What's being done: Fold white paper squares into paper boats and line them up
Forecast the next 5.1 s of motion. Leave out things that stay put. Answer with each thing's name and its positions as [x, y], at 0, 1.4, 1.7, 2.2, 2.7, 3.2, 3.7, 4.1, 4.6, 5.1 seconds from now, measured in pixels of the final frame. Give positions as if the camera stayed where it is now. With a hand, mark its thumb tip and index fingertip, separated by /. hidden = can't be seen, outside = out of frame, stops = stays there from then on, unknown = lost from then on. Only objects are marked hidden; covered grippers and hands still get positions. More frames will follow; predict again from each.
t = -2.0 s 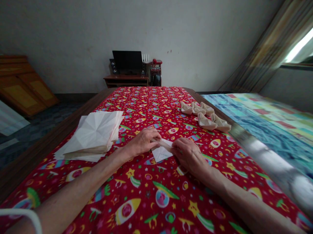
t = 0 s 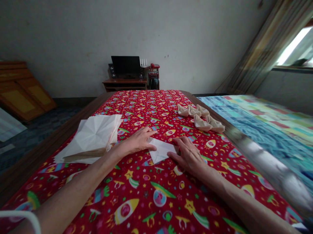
folded white paper: [162, 150] [163, 148] [162, 146] [162, 146] [163, 146] [162, 145] [162, 143] [162, 145] [160, 145] [159, 145]
left hand: [155, 148]/[157, 132] [152, 153]/[155, 154] [151, 150]/[150, 153] [151, 146]/[145, 150] [152, 146]/[157, 138] [167, 163]/[171, 151] [167, 165]/[171, 152] [156, 164]/[160, 151] [144, 152]/[147, 146] [142, 151]/[147, 144]
right hand: [171, 153]/[172, 142] [178, 154]/[174, 157] [177, 152]/[177, 156] [176, 147]/[179, 151] [176, 148]/[181, 152] [178, 148]/[182, 152] [170, 169]/[166, 149] [174, 169]/[168, 151] [168, 154]/[168, 157] [165, 152]/[163, 153]

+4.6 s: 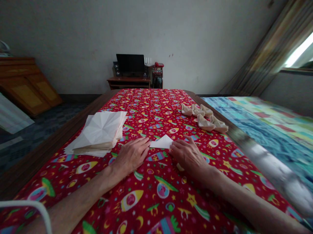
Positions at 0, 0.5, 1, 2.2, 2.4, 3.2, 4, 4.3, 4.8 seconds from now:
folded white paper: [164, 142] [163, 142] [163, 142] [163, 140] [164, 139] [158, 136] [162, 149] [165, 149] [165, 152]
left hand: [148, 148]/[152, 143] [146, 147]/[152, 141] [151, 146]/[153, 140] [157, 144]/[158, 141] [157, 143]/[157, 144] [159, 141]/[160, 142] [162, 143]/[161, 147] [163, 146]/[167, 143] [158, 147]/[166, 145]
right hand: [171, 151]/[171, 154] [169, 149]/[167, 150] [170, 148]/[168, 151] [169, 148]/[168, 149] [169, 149]/[168, 149] [166, 144]/[167, 149] [169, 145]/[168, 145] [168, 144]/[169, 145] [172, 149]/[171, 149]

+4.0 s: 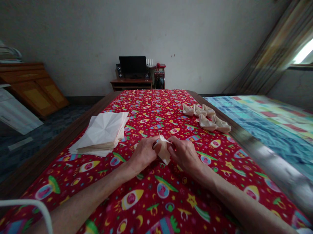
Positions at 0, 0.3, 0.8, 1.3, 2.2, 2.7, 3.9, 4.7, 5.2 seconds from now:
folded white paper: [163, 149] [166, 150] [166, 152] [166, 153] [167, 155] [166, 153] [167, 151] [167, 154] [167, 155]
left hand: [163, 143]/[161, 147] [163, 146]/[168, 143] [158, 148]/[167, 145] [158, 153]/[168, 147] [161, 156]/[166, 155] [161, 158]/[163, 158] [164, 162]/[168, 161] [159, 149]/[157, 153] [160, 148]/[156, 150]
right hand: [169, 146]/[169, 145] [169, 144]/[170, 145] [172, 149]/[171, 149] [176, 156]/[170, 151] [177, 158]/[169, 151] [173, 162]/[171, 163] [172, 161]/[168, 160] [172, 148]/[177, 155] [171, 149]/[177, 153]

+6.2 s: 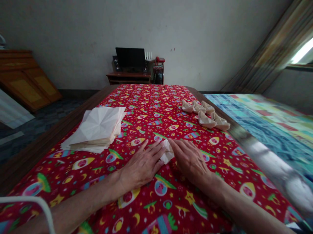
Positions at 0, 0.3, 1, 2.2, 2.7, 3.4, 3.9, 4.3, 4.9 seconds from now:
left hand: [164, 162]/[170, 149] [162, 162]/[167, 148] [154, 145]/[153, 149] [161, 152]/[164, 154] [156, 163]/[157, 157] [153, 159]/[164, 161] [152, 158]/[164, 161] [149, 157]/[163, 163] [157, 160]/[166, 154]
right hand: [172, 152]/[167, 142] [171, 174]/[166, 152] [177, 158]/[172, 158] [177, 147]/[170, 148] [176, 155]/[173, 159] [176, 156]/[172, 160] [174, 161]/[167, 161] stops

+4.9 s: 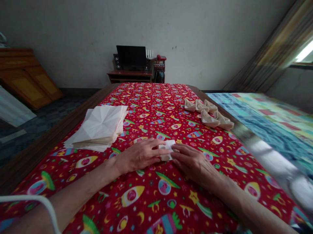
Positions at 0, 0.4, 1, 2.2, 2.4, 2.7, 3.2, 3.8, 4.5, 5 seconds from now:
folded white paper: [167, 150] [169, 148] [171, 145] [172, 143] [171, 144] [171, 143] [170, 145] [168, 143] [168, 143] [169, 139]
left hand: [160, 159]/[169, 153] [164, 154]/[166, 154] [166, 146]/[164, 150] [174, 163]/[178, 147] [173, 164]/[177, 148] [172, 163]/[176, 148] [160, 159]/[163, 147] [160, 143]/[165, 135] [163, 142]/[168, 135] [170, 144]/[170, 128]
right hand: [177, 160]/[170, 158] [173, 160]/[170, 157] [181, 151]/[179, 152] [178, 146]/[181, 149] [179, 147]/[179, 148] [179, 169]/[172, 149] [187, 166]/[178, 153] [175, 146]/[174, 147] [177, 147]/[177, 149] [172, 146]/[174, 148]

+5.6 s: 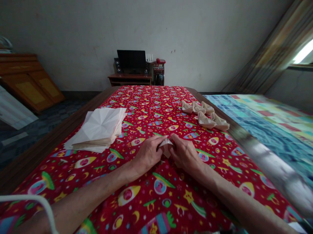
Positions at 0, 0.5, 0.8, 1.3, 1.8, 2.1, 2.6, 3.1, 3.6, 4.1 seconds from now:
left hand: [162, 146]/[170, 139] [162, 147]/[171, 142] [161, 147]/[168, 137] [162, 149]/[164, 146] [158, 148]/[164, 147] [160, 149]/[163, 151] [163, 154]/[171, 148] [156, 157]/[169, 153] [164, 151]/[163, 152] [166, 148]/[160, 150]
right hand: [171, 147]/[171, 146] [172, 145]/[172, 146] [174, 146]/[168, 142] [178, 148]/[166, 141] [174, 148]/[166, 145] [175, 151]/[169, 145] [176, 158]/[171, 154] [176, 158]/[173, 158] [175, 153]/[174, 156] [170, 150]/[175, 154]

